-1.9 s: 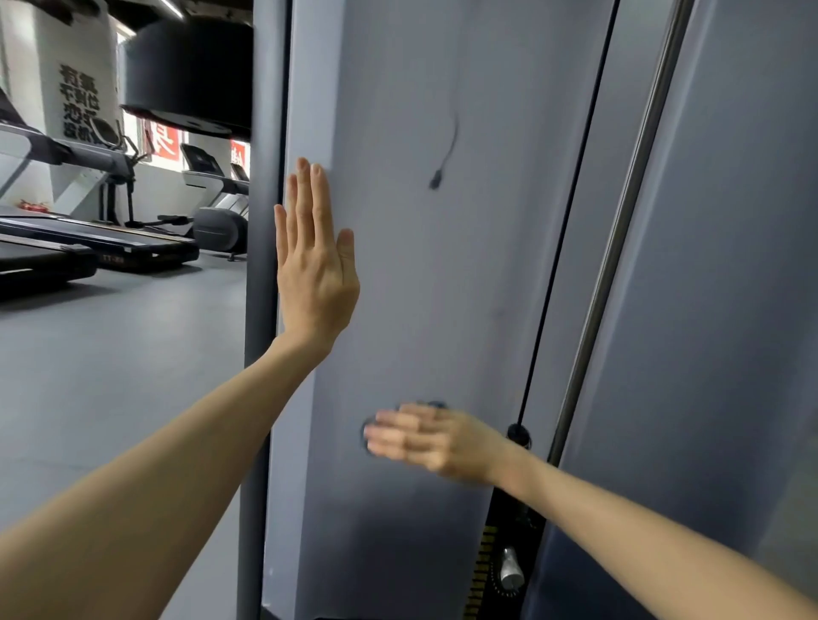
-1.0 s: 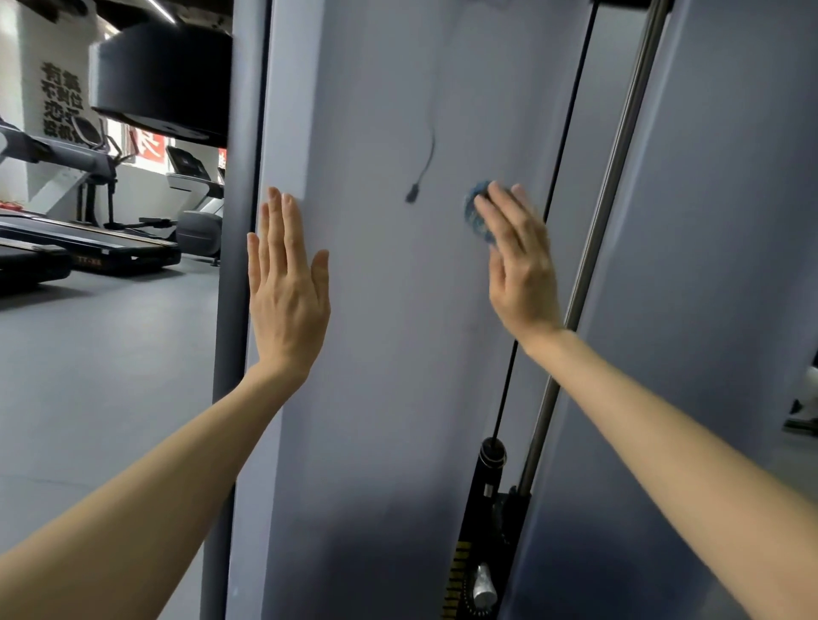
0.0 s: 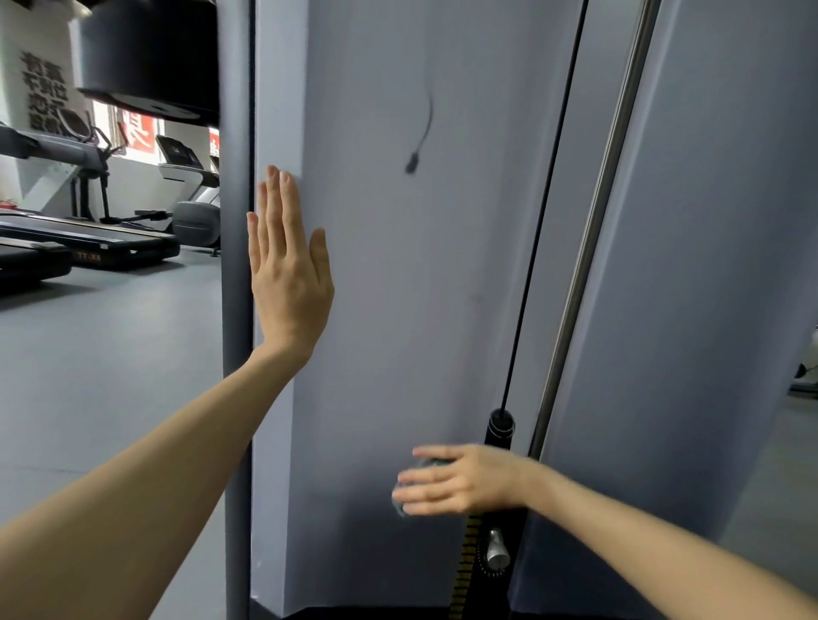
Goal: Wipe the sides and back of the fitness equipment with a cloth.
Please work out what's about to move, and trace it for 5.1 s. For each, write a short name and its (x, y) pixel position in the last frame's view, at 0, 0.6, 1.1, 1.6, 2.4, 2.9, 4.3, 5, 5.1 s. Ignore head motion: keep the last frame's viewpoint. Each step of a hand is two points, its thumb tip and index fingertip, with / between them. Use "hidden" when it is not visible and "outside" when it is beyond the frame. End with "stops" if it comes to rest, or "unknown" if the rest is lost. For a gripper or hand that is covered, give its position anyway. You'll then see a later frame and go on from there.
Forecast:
blue striped cloth: (414, 490) (396, 421) (378, 351) (586, 192) (808, 11) outside outside (808, 65) (754, 75)
left hand: (308, 224)/(274, 178) (303, 226)/(277, 179) (307, 228)/(277, 176) (460, 201)/(447, 117) (682, 139)/(710, 47) (666, 188)/(685, 132) (537, 133)/(562, 45) stops
right hand: (430, 482)/(407, 492) (360, 488)/(337, 494) (404, 351)/(371, 343) (670, 212)/(594, 180) (817, 32)/outside outside (799, 35)/outside outside (783, 119)/(764, 53)

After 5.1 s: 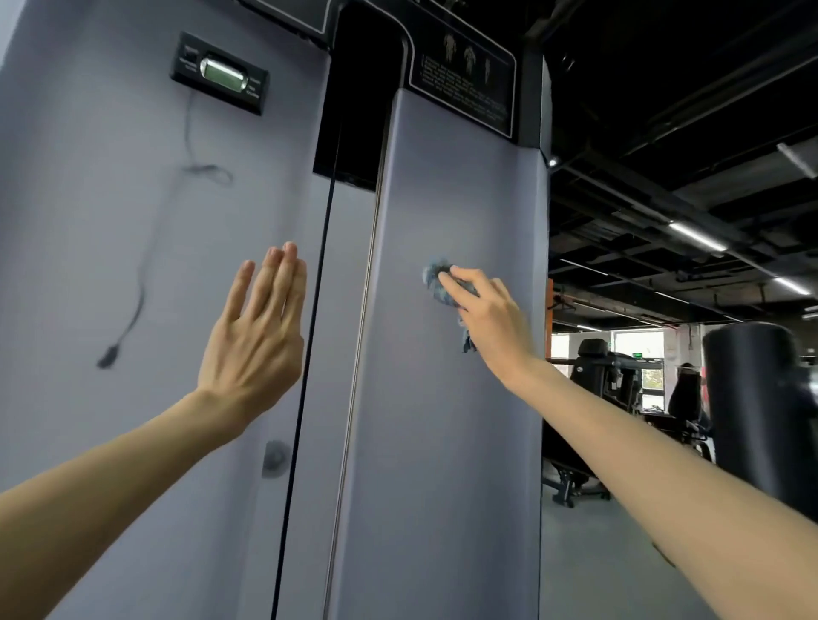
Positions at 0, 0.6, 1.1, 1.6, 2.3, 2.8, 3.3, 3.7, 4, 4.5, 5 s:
blue striped cloth: (446, 288) (508, 294) (497, 318) (456, 344) (395, 341) (361, 399) (384, 383) (356, 434) (399, 345) (348, 397) (358, 400)
left hand: (276, 322)/(288, 255) (281, 323)/(289, 256) (280, 325)/(290, 258) (280, 323)/(289, 257) (274, 322)/(288, 259) (278, 321)/(287, 257) (269, 331)/(285, 264) (272, 333)/(286, 266) (276, 334)/(285, 272) (279, 358)/(270, 301) (274, 376)/(270, 312)
right hand: (471, 318)/(447, 275) (527, 318)/(512, 290) (514, 350)/(504, 315) (473, 374)/(464, 334) (416, 355)/(395, 322) (402, 400)/(359, 388) (413, 405)/(391, 361) (395, 428)/(352, 421) (425, 375)/(401, 329) (392, 407)/(350, 390) (396, 419)/(353, 392)

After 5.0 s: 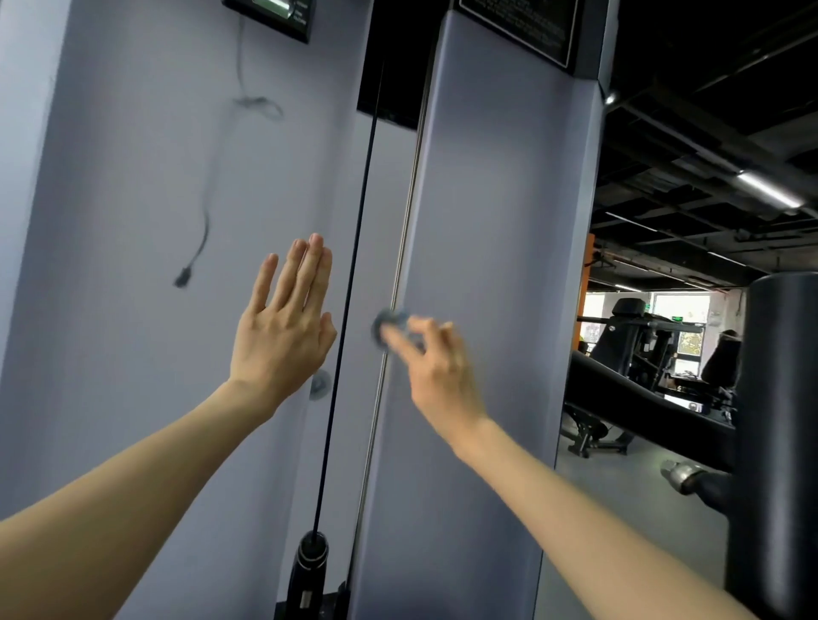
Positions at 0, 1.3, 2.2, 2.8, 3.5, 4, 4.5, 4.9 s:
blue striped cloth: (395, 332) (399, 342) (433, 432) (461, 456) (444, 409) (407, 445) (403, 468) (422, 407)
left hand: (321, 305)/(317, 246) (293, 348)/(287, 289) (366, 477)/(351, 422) (378, 533)/(361, 479) (372, 544)/(368, 483) (345, 525)/(322, 470) (313, 526)/(270, 487) (312, 527)/(270, 486)
right hand: (429, 352)/(391, 325) (429, 369)/(391, 334) (464, 471)/(434, 418) (461, 484)/(460, 435) (455, 438)/(440, 397) (428, 474)/(401, 434) (423, 495)/(398, 458) (436, 435)/(418, 397)

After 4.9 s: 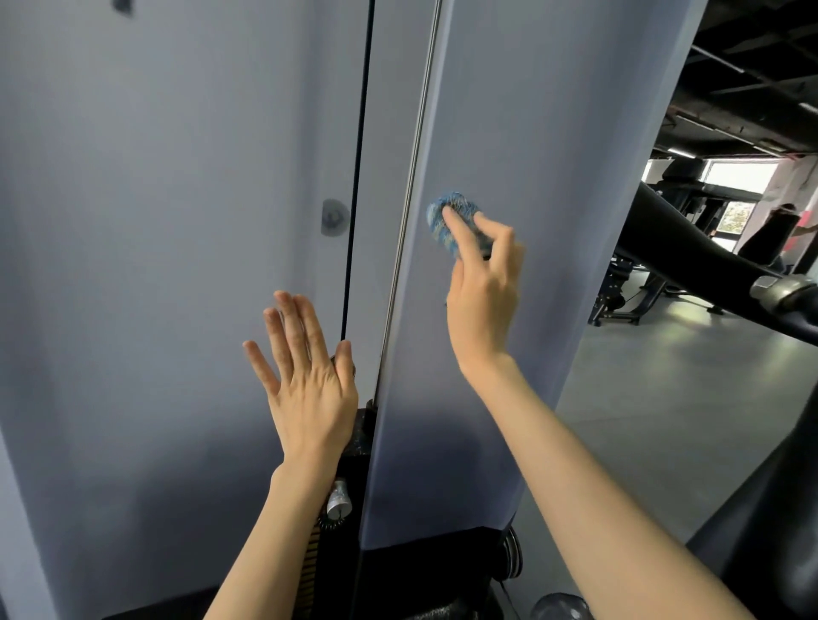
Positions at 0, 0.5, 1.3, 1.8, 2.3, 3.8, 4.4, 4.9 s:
blue striped cloth: (456, 226) (446, 244) (500, 393) (541, 252) (518, 322) (528, 373) (399, 408) (394, 405)
left hand: (336, 342)/(287, 298) (336, 345)/(289, 299) (429, 383)/(404, 328) (432, 383)/(404, 332) (416, 389)/(403, 334) (423, 393)/(398, 336) (350, 385)/(332, 325) (300, 397)/(284, 337)
right hand: (470, 259)/(452, 212) (465, 281)/(445, 230) (496, 415)/(506, 376) (550, 298)/(539, 249) (532, 356)/(519, 314) (519, 382)/(534, 364) (401, 419)/(392, 390) (428, 417)/(391, 396)

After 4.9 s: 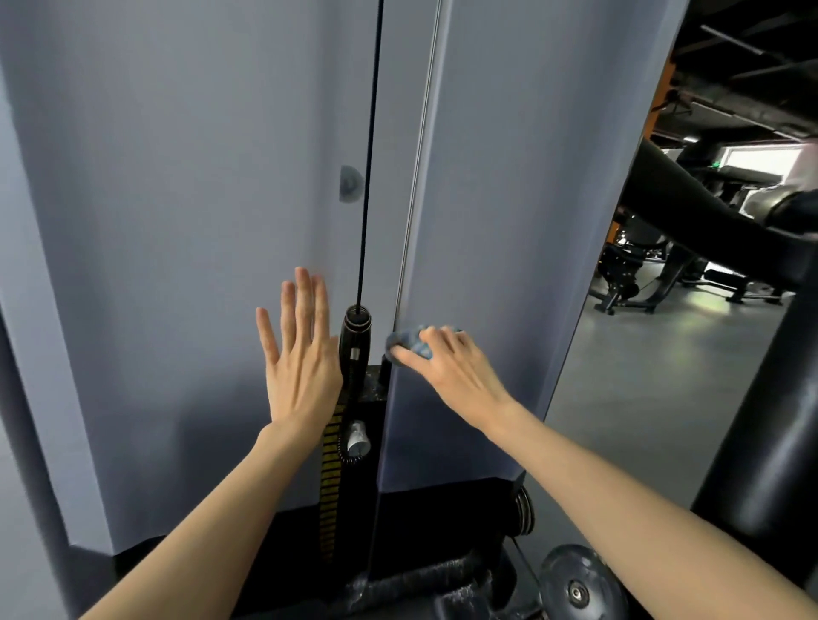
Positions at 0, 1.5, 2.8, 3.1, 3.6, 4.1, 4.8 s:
blue striped cloth: (409, 346) (414, 370) (429, 386) (447, 402) (522, 401) (535, 414) (544, 402)
left hand: (323, 335)/(308, 275) (322, 334)/(309, 282) (322, 341)/(311, 284) (321, 343)/(309, 282) (401, 376)/(409, 321) stops
right hand: (442, 359)/(406, 337) (419, 384)/(406, 359) (440, 400)/(426, 383) (454, 416)/(445, 392) (507, 421)/(528, 393) (521, 418)/(551, 408) (544, 405)/(552, 399)

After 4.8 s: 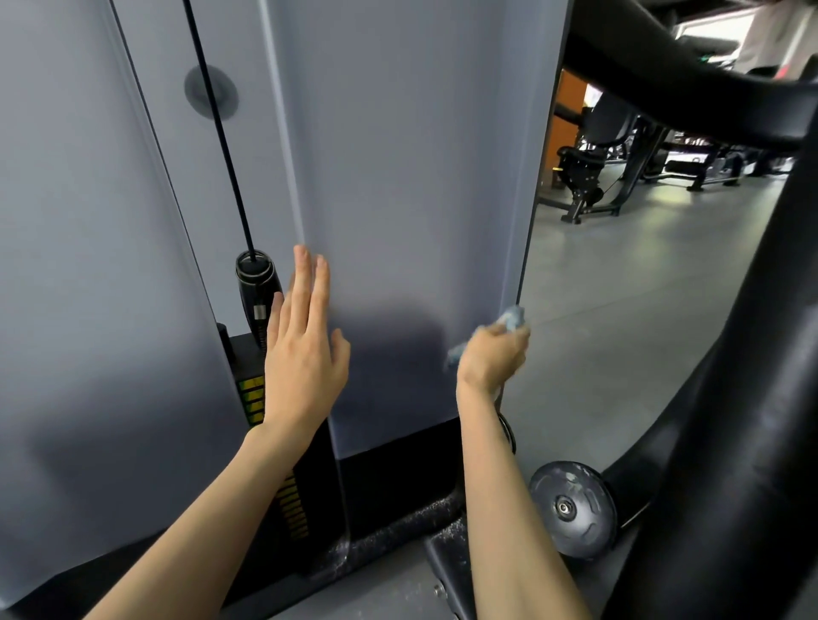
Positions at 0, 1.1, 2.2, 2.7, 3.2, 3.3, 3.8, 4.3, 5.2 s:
blue striped cloth: (505, 325) (481, 300) (408, 297) (344, 293) (337, 410) (348, 411) (382, 425) (384, 460) (361, 466)
left hand: (327, 333)/(313, 260) (327, 335)/(312, 262) (327, 334)/(312, 260) (287, 331)/(273, 253) (283, 370)/(290, 299) (288, 385)/(305, 321) (316, 513)/(333, 449) (325, 505)/(313, 455) (270, 526)/(245, 491)
right hand: (504, 328)/(514, 320) (462, 311)/(500, 297) (403, 319)/(417, 282) (350, 323)/(343, 275) (307, 432)/(326, 405) (322, 438)/(332, 419) (385, 452)/(378, 419) (381, 474)/(379, 454) (362, 472)/(356, 460)

